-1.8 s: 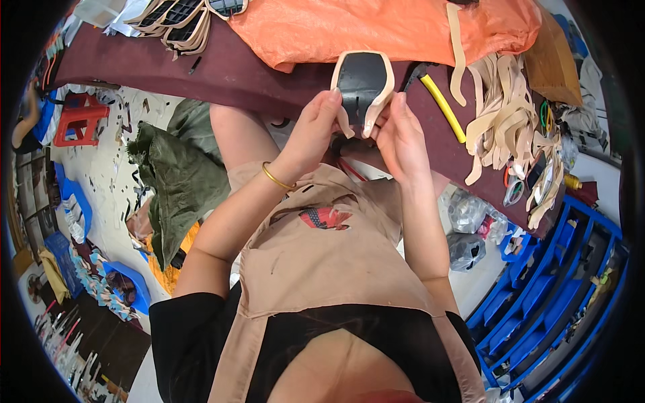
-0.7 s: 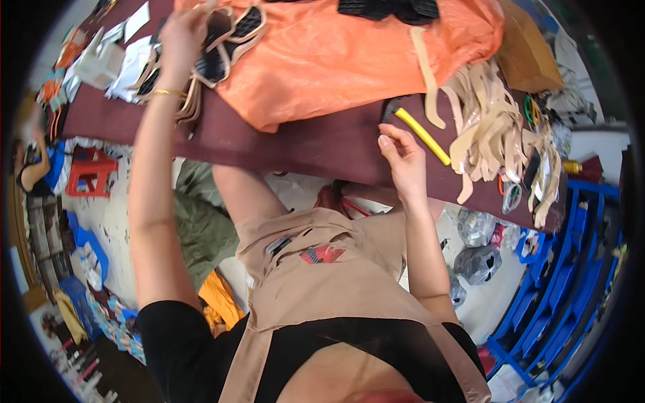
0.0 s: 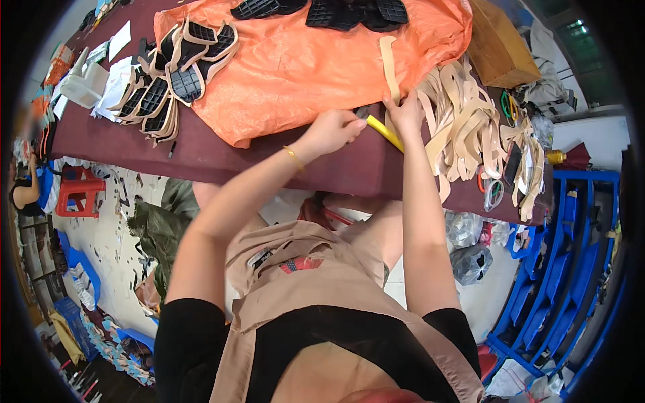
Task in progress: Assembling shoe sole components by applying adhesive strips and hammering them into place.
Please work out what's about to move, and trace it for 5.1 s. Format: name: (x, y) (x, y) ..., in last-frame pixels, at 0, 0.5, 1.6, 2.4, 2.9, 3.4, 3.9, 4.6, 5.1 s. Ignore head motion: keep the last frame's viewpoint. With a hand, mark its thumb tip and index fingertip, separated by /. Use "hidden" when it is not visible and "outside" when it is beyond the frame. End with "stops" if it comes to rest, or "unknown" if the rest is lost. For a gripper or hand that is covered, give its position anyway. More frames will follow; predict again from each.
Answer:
black gridded sole piece: (253, 9) (253, 9) (253, 9) (251, 12) outside (310, 58) (306, 220) (297, 218) (293, 219)
black gridded sole piece: (288, 5) (288, 5) (288, 5) (288, 5) outside (332, 76) (307, 85) stops
beige adhesive strip: (392, 81) (363, 122) (425, 140) (396, 168) (385, 161) (367, 110) (347, 189) (341, 213) (308, 185)
left hand: (365, 129)/(355, 139) (365, 130)/(371, 108) (261, 69)/(257, 62) (245, 23)/(232, 8) (294, 8)/(262, 8) (290, 65)/(292, 62) (313, 177)/(321, 162) (309, 183)/(307, 176) (306, 186)/(300, 167)
right hand: (391, 99)/(406, 91) (380, 148)/(381, 139) (438, 124)/(432, 122) (419, 145)/(406, 138) (396, 125)/(384, 116) (399, 63)/(394, 60) (352, 172)/(343, 172) (330, 175)/(322, 177) (316, 185)/(315, 177)

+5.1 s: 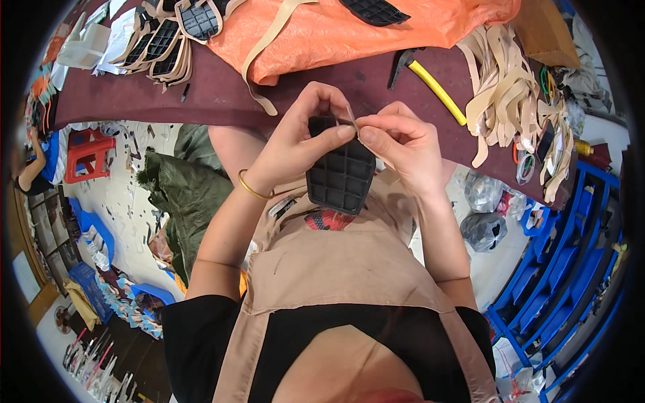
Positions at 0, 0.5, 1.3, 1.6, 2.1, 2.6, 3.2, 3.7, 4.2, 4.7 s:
black gridded sole piece: (340, 169) (337, 171) (333, 146) (335, 164) (331, 168) (346, 137) (315, 156) (315, 139) (319, 143) (325, 129)
beige adhesive strip: (357, 129) (347, 123) (361, 125) (365, 166) (361, 169) (368, 108) (375, 121) (355, 99) (340, 98) (330, 75)
left hand: (352, 130)/(345, 108) (354, 127)/(357, 118) (330, 93)/(330, 93) (345, 107)/(344, 117) (349, 103)/(350, 120) (284, 107)/(329, 102) (326, 151)/(304, 133) (319, 127)/(300, 127) (314, 124)/(321, 116) (306, 105)/(319, 102)
right hand: (364, 130)/(362, 120) (358, 131)/(357, 127) (360, 145)/(369, 146) (355, 138)/(368, 156) (348, 127)/(352, 160) (374, 147)/(387, 148) (427, 133)/(427, 107) (404, 124)/(407, 117) (384, 125)/(383, 123) (376, 111)/(368, 119)

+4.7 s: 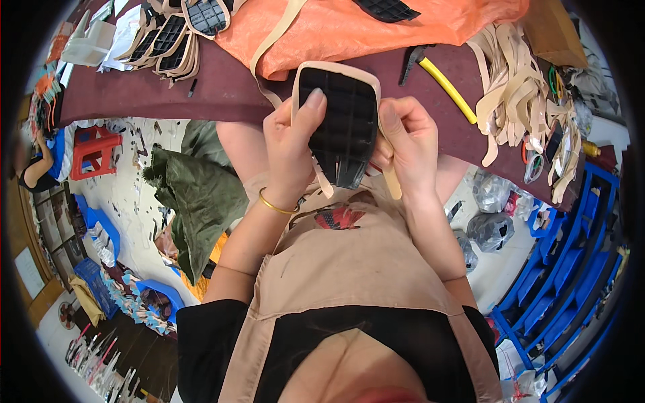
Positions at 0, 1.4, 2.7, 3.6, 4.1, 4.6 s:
black gridded sole piece: (339, 123) (318, 105) (335, 123) (372, 128) (370, 149) (383, 124)
beige adhesive strip: (343, 69) (295, 47) (326, 62) (380, 79) (377, 95) (396, 82)
left hand: (318, 99)/(331, 97) (291, 87)/(329, 46) (324, 169)/(371, 40) (350, 88)/(365, 79) (373, 107)/(374, 102) (358, 106)/(356, 81)
right hand: (389, 107)/(381, 115) (380, 154)/(360, 162) (377, 163)/(380, 189) (396, 105)/(382, 95) (382, 97)/(391, 111) (403, 98)/(398, 103)

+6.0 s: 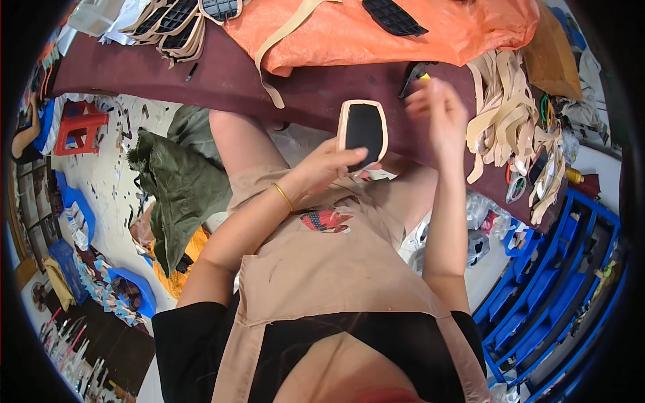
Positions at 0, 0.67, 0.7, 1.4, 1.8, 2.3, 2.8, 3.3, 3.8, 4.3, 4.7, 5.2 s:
black gridded sole piece: (362, 132) (356, 129) (357, 128) (354, 128) (364, 139) (309, 113) (310, 112) (307, 110) (303, 109) (356, 137) (364, 120) (360, 125)
beige adhesive strip: (362, 103) (369, 105) (371, 105) (370, 104) (370, 109) (279, 109) (281, 106) (274, 112) (271, 114) (348, 164) (360, 135) (352, 140)
yellow-handled hammer: (424, 80) (429, 127) (408, 126) (388, 107) (408, 125) (373, 127) (354, 120) (431, 139) (372, 142) (473, 130) (397, 109) (387, 109)
left hand: (365, 149)/(375, 144) (350, 135)/(353, 138) (350, 135)/(352, 138) (347, 135)/(349, 135) (343, 145)/(348, 138) (325, 123)/(322, 123) (325, 124)/(324, 123) (318, 114)/(320, 118) (318, 113)/(319, 121) (335, 129)/(345, 121) (332, 120)/(347, 113) (333, 119)/(343, 113)
right hand: (434, 82)/(416, 86) (416, 134)/(418, 116) (411, 136)/(414, 118) (387, 123)/(381, 104) (412, 130)/(413, 110) (378, 135)/(377, 117) (362, 124)/(360, 101) (433, 147)/(431, 127) (373, 151)/(371, 134) (477, 140)/(483, 114) (401, 120)/(401, 102) (390, 120)/(385, 98)

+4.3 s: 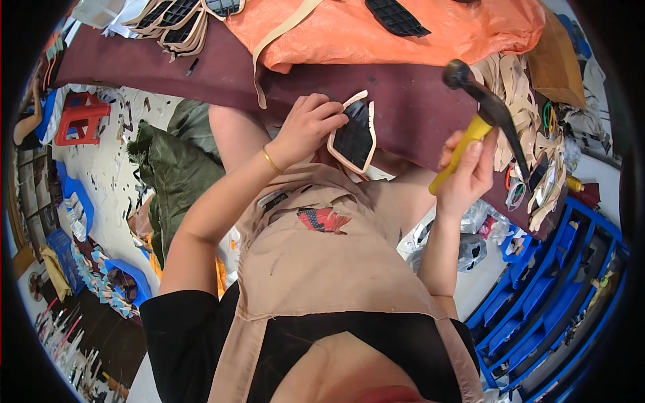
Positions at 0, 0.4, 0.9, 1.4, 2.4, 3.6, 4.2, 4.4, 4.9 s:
black gridded sole piece: (353, 136) (361, 119) (358, 124) (364, 119) (365, 140) outside stops
beige adhesive strip: (346, 163) (359, 134) (351, 138) (353, 84) (399, 128) hidden hidden hidden hidden
beige adhesive strip: (266, 42) (266, 42) (266, 42) (266, 42) (266, 42) (266, 42) (266, 42) (266, 42) (291, 40)
yellow-handled hammer: (474, 133) (397, 109) (387, 108) (434, 95) stops
left hand: (333, 127)/(343, 119) (331, 118)/(346, 111) (332, 117)/(342, 111) (350, 150)/(356, 131) (344, 133)/(338, 128) (292, 22)/(279, 20) outside outside (305, 25)/(289, 24)
right hand: (477, 143)/(485, 116) (400, 120)/(401, 102) (389, 120)/(385, 97) (392, 117)/(376, 107) (404, 110)/(383, 103) (396, 99)/(394, 95) (389, 102)/(389, 99) (387, 105)/(387, 103) (384, 102)/(385, 100)

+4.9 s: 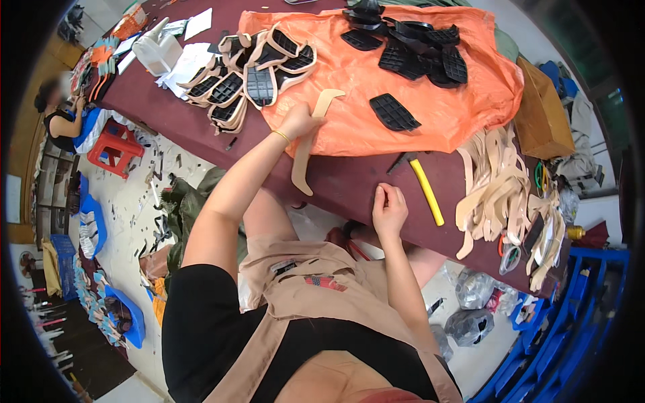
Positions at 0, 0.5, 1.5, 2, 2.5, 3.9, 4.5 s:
black gridded sole piece: (394, 113) (394, 113) (348, 187) (347, 238) (344, 237) (340, 233) (341, 224)
beige adhesive strip: (307, 139) (366, 172) (412, 230) (383, 241) (374, 236) (368, 219) (367, 213)
left hand: (322, 120)/(309, 118) (362, 146)/(372, 140) (365, 144)/(362, 146) (361, 196)/(357, 200) (358, 202)/(358, 199) (346, 193)/(344, 193) (344, 182)/(341, 182)
right hand: (381, 189)/(383, 187) (380, 193)/(372, 185) (425, 209)/(421, 202) (383, 211)/(374, 212) (371, 215)/(369, 210) (370, 217)/(368, 220) (369, 215)/(366, 219)

